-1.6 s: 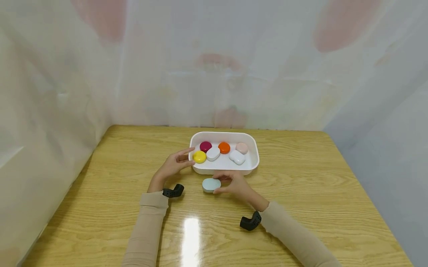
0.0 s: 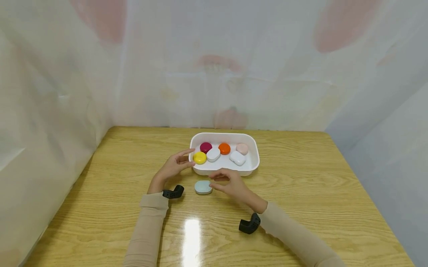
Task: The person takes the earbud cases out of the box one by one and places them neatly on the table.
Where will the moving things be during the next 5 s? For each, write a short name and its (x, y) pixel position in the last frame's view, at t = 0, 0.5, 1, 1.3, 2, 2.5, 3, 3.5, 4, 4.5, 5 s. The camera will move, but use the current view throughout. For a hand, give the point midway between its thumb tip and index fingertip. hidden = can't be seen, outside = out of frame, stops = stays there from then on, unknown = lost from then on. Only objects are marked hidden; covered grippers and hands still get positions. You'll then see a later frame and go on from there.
white oval earbud case: (213, 154) (213, 154) (213, 154) (213, 154) (215, 156) (214, 157) (217, 154) (220, 156) (224, 166) (225, 183) (223, 187)
right hand: (209, 182) (216, 159) (216, 151) (214, 152) (215, 156) (215, 157) (218, 155) (221, 158) (226, 168) (227, 185) (225, 188)

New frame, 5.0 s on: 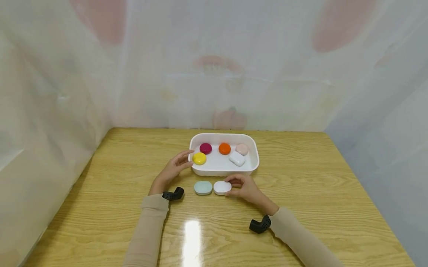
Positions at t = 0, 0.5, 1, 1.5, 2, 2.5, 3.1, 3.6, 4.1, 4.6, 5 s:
white rectangular earbud case: (237, 159) (237, 159) (237, 159) (237, 159) (237, 159) (236, 158) (231, 160) (231, 158) (232, 156) (237, 164) (240, 172)
right hand: (224, 189) (225, 188) (229, 186) (235, 163) (235, 155) (236, 158) (231, 161) (231, 160) (233, 158) (239, 166) (243, 175)

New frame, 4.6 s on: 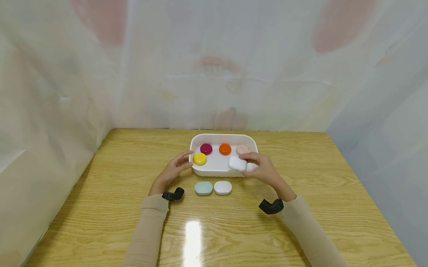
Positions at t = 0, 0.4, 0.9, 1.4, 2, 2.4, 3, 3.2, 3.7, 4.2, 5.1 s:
white rectangular earbud case: (237, 164) (241, 172) (242, 184) (245, 188) stops
right hand: (239, 166) (244, 175) (245, 186) (247, 191) (244, 191) (244, 190) (244, 186) (239, 184) (223, 174) (209, 162) (199, 158)

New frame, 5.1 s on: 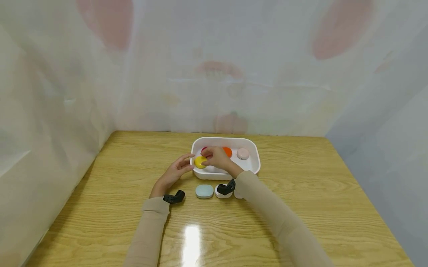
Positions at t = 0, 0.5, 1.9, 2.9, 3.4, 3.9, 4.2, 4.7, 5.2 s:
yellow round earbud case: (201, 162) (201, 163) (203, 158) (206, 196) (205, 214) stops
right hand: (200, 160) (200, 162) (202, 159) (205, 197) (204, 219) (204, 219) (205, 217) (208, 204) (212, 180)

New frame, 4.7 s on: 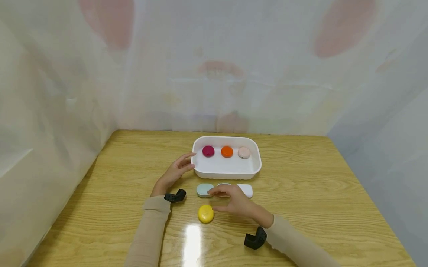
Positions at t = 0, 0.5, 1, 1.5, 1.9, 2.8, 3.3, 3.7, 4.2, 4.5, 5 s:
right hand: (209, 203) (213, 179) (210, 162) (209, 154) (208, 151) (206, 152) (204, 154) (202, 155) (201, 157) (201, 155) (205, 153)

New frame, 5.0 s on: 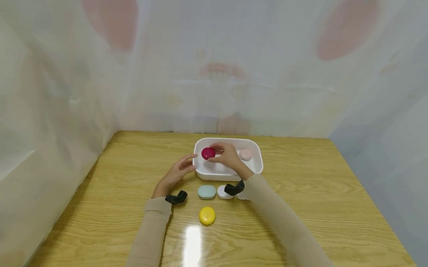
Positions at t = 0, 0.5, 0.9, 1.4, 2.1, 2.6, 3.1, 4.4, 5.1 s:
magenta round earbud case: (208, 154) (215, 162) (221, 179) (224, 197) (226, 211) stops
right hand: (207, 154) (215, 164) (221, 181) (223, 199) (226, 214) (227, 215) (227, 215) (260, 162) (259, 163)

